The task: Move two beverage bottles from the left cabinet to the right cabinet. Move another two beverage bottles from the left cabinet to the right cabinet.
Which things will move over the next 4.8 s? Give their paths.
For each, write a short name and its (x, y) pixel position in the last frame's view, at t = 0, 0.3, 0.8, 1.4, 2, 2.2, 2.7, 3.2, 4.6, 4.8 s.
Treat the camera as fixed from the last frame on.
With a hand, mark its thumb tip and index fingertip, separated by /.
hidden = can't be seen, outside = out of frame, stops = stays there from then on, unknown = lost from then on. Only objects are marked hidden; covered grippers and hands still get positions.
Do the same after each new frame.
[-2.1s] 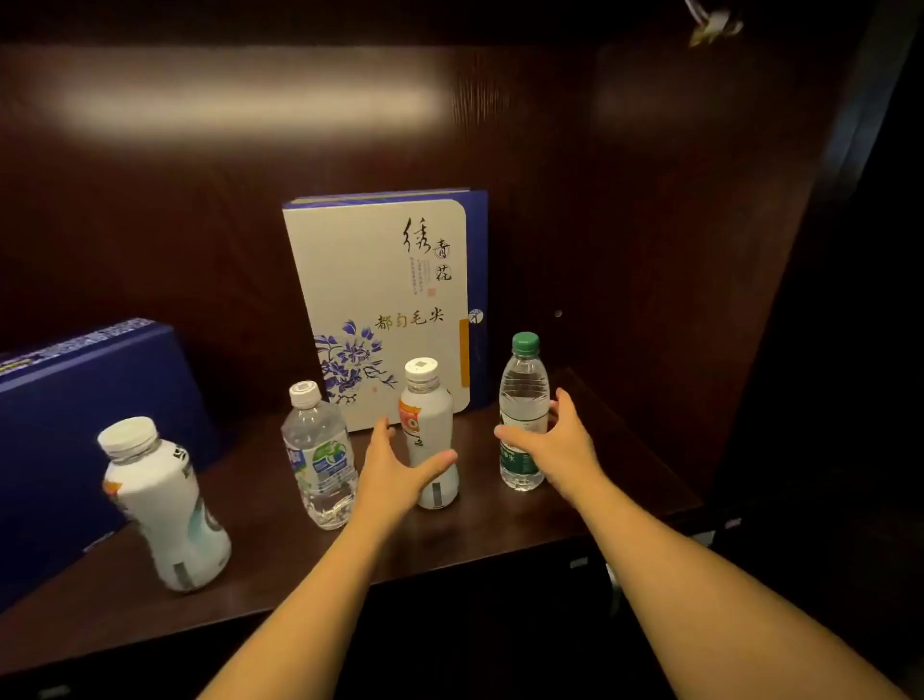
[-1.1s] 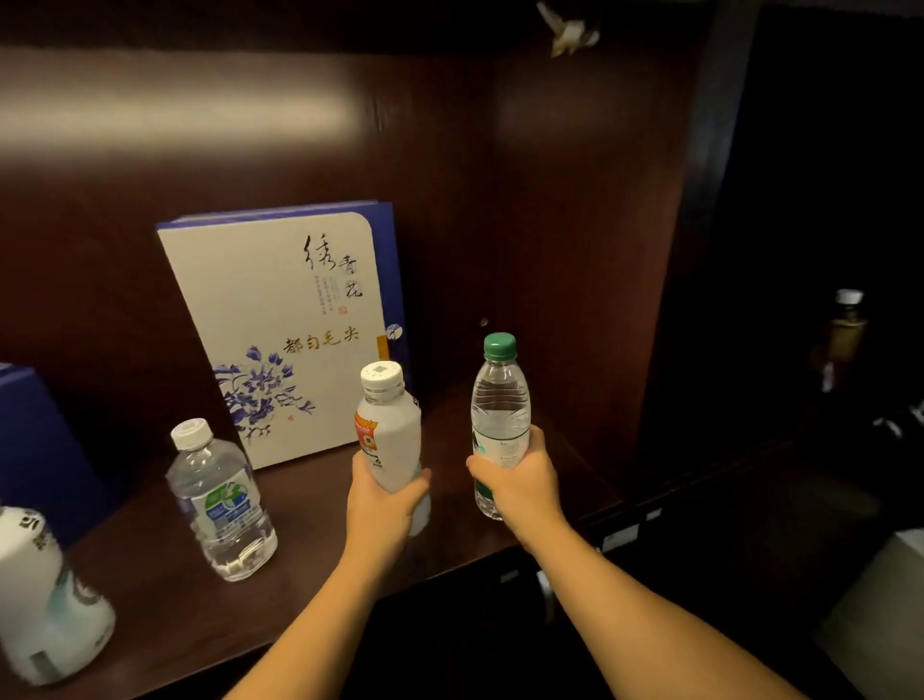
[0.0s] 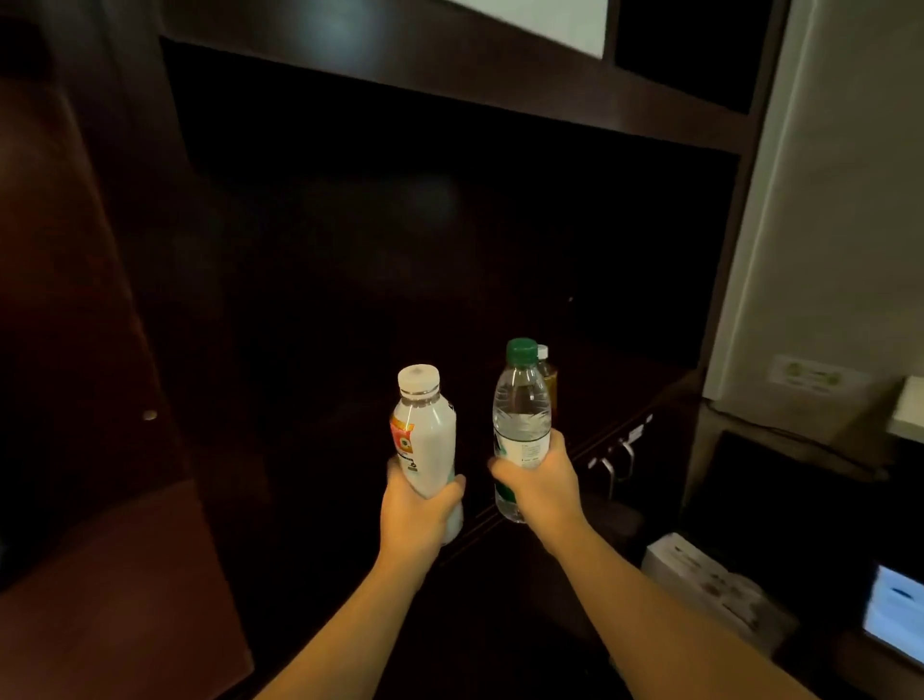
white drink bottle: (427, 452) (439, 437) (439, 423) (446, 417) stops
green-capped water bottle: (521, 429) (502, 405) stops
white drink bottle: hidden hidden hidden hidden hidden hidden hidden hidden (352, 490) (338, 475)
clear bottle with blue label: outside outside outside outside outside outside outside outside (441, 483) (424, 465)
left hand: (464, 480)/(421, 451) (467, 458)/(434, 441) (467, 446)/(432, 430) (445, 472)/(420, 460) outside unknown
right hand: (489, 463)/(522, 429) (480, 431)/(500, 410) (475, 428)/(490, 412) (486, 450)/(504, 440) outside outside outside outside (410, 509)/(450, 466) (398, 488)/(429, 454)

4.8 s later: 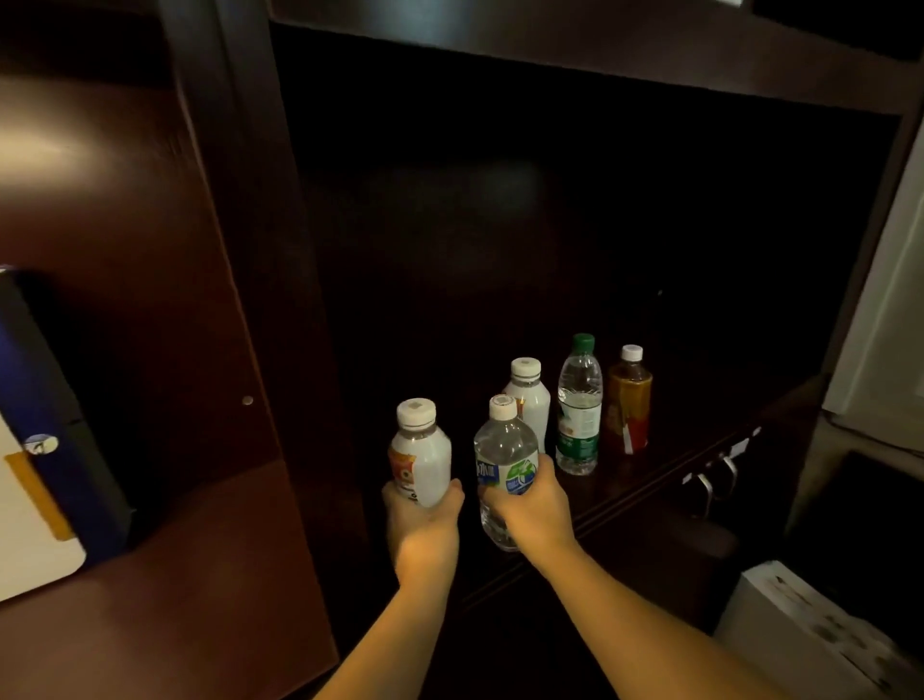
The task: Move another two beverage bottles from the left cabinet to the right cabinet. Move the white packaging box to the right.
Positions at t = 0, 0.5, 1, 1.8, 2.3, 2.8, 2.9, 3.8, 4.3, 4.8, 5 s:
clear bottle with blue label: (507, 471) (474, 457) stops
white box with blue flowers: (40, 455) (40, 455) (40, 455) (40, 455) (40, 455) outside outside (15, 471) (28, 497) (31, 490) (38, 494)
left hand: (456, 481)/(411, 478) (447, 478)/(398, 469) (453, 511)/(401, 501) outside outside outside outside outside outside outside outside
right hand: (480, 493)/(511, 459) (452, 479)/(477, 452) (466, 479)/(501, 452) outside outside (11, 535)/(65, 479) (17, 527)/(60, 476) (44, 606)/(103, 548) (57, 650)/(128, 579) (74, 641)/(144, 569) (90, 637)/(150, 569)

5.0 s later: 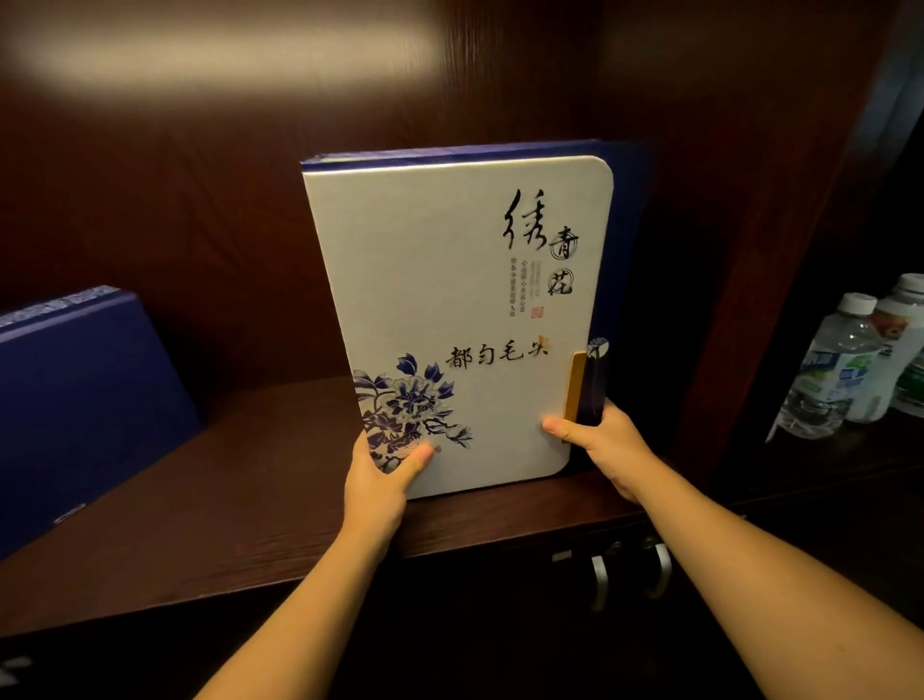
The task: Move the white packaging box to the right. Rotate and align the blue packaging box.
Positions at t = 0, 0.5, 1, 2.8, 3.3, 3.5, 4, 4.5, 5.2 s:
blue box with patterned stripe: (79, 411) (79, 411) (79, 411) (208, 443) (234, 455) (234, 446) (174, 446) (176, 434) (202, 431)
left hand: (432, 445)/(392, 422) (211, 469)/(181, 447) outside outside outside/(42, 369) (11, 361)/(61, 375) outside outside outside
right hand: (543, 422)/(560, 390) (531, 432)/(588, 419) (125, 462)/(211, 427) outside/(75, 428) unknown

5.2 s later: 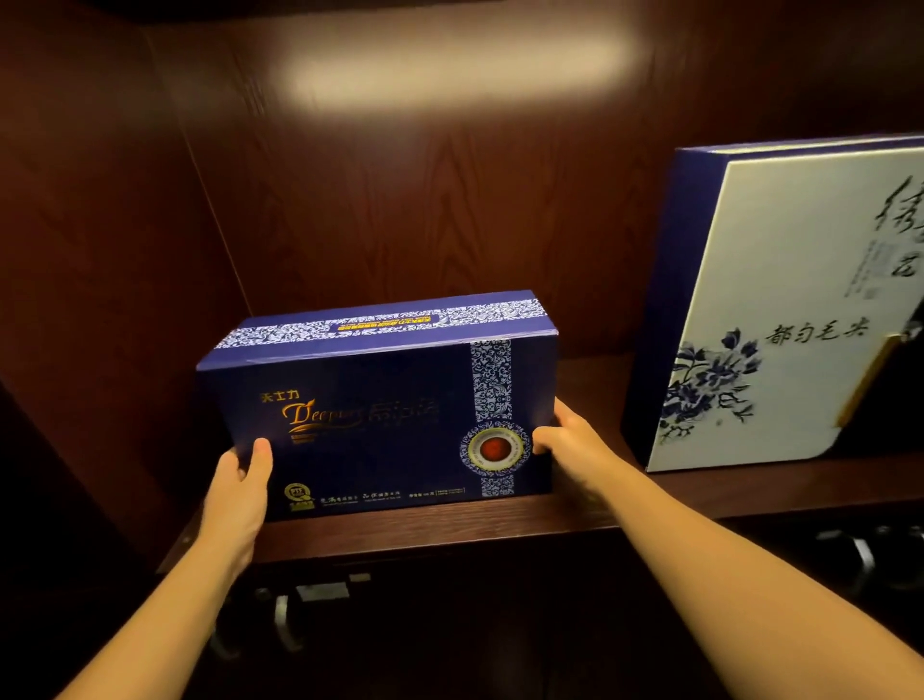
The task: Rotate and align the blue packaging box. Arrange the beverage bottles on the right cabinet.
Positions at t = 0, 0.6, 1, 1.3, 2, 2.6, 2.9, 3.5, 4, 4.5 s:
blue box with patterned stripe: (393, 408) (357, 385) (357, 385) (357, 385) hidden hidden hidden hidden hidden hidden
left hand: (261, 439)/(267, 449) (463, 444)/(429, 431) (796, 420)/(740, 407) outside outside outside outside outside outside outside
right hand: (537, 453)/(519, 408) (767, 444)/(770, 429) outside outside outside outside outside outside outside outside

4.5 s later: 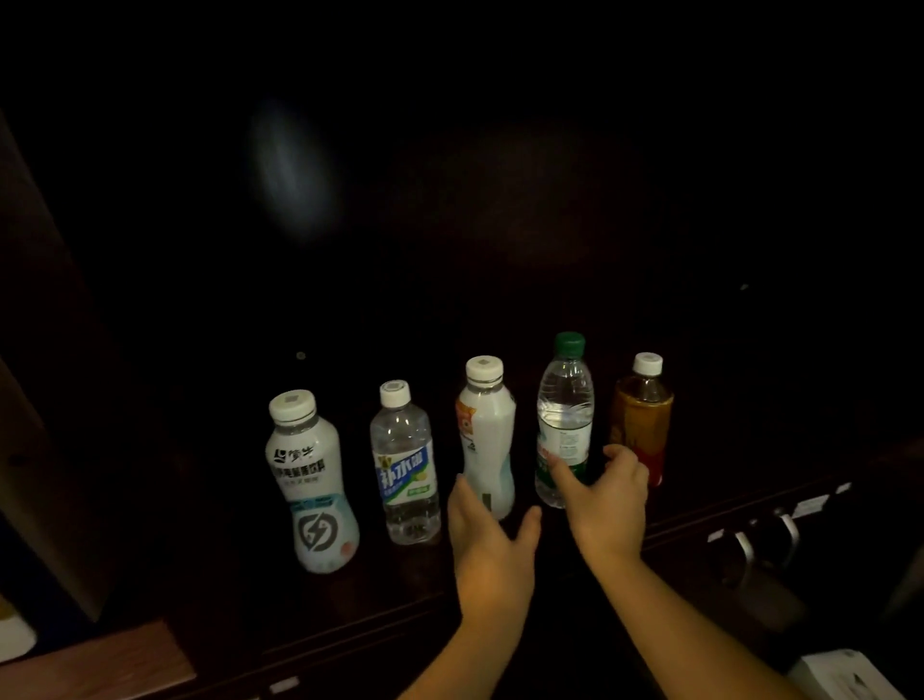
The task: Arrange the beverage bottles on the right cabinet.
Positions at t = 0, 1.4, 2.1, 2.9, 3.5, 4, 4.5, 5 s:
white drink bottle: (487, 434) (486, 433) (486, 432) (488, 432) (488, 437) (487, 436) (463, 441) (463, 445)
white drink bottle: (310, 482) (310, 482) (310, 482) (310, 482) (310, 482) (317, 474) (343, 472) (341, 475)
left hand: (536, 505)/(454, 469) (519, 497)/(469, 460) (519, 497)/(472, 464) (520, 495)/(471, 463) (396, 569)/(322, 528) (356, 534)/(306, 512) (381, 532)/(339, 509) (384, 536)/(337, 515)
right hand: (549, 457)/(603, 451) (538, 484)/(558, 441) (617, 462)/(656, 428) (604, 471)/(632, 435) (505, 514)/(536, 468) (472, 492)/(490, 460) (445, 500)/(477, 457) (536, 469)/(584, 445)

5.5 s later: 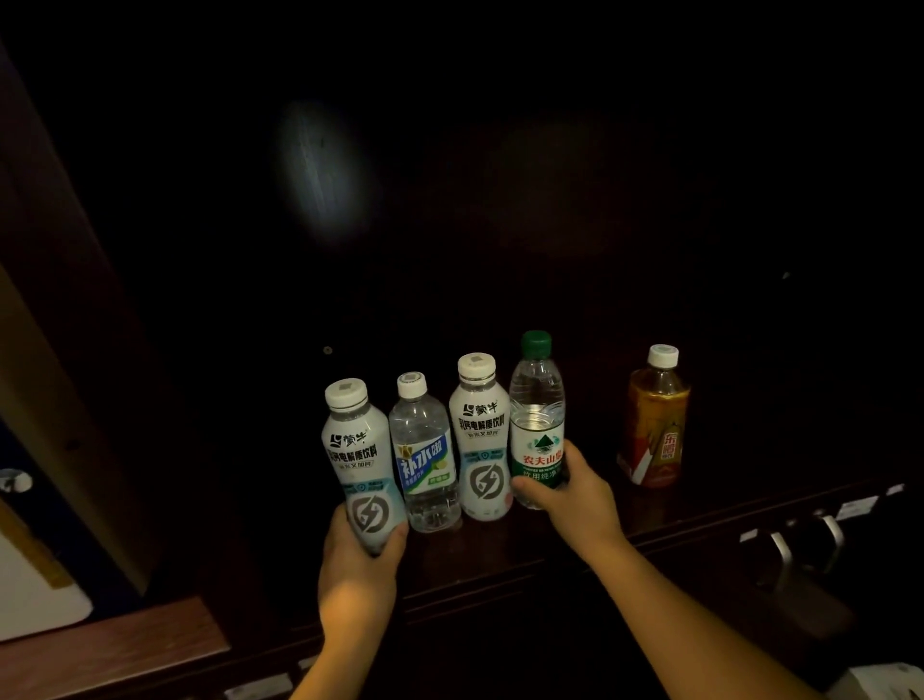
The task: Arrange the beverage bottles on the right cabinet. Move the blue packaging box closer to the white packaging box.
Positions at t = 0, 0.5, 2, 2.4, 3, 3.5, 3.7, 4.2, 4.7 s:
left hand: (403, 525)/(364, 503) (404, 524)/(363, 504) (310, 569)/(257, 519) outside outside outside outside outside outside
right hand: (514, 481)/(539, 439) (648, 459)/(696, 438) (455, 490)/(496, 458) outside/(32, 554) outside outside outside outside outside

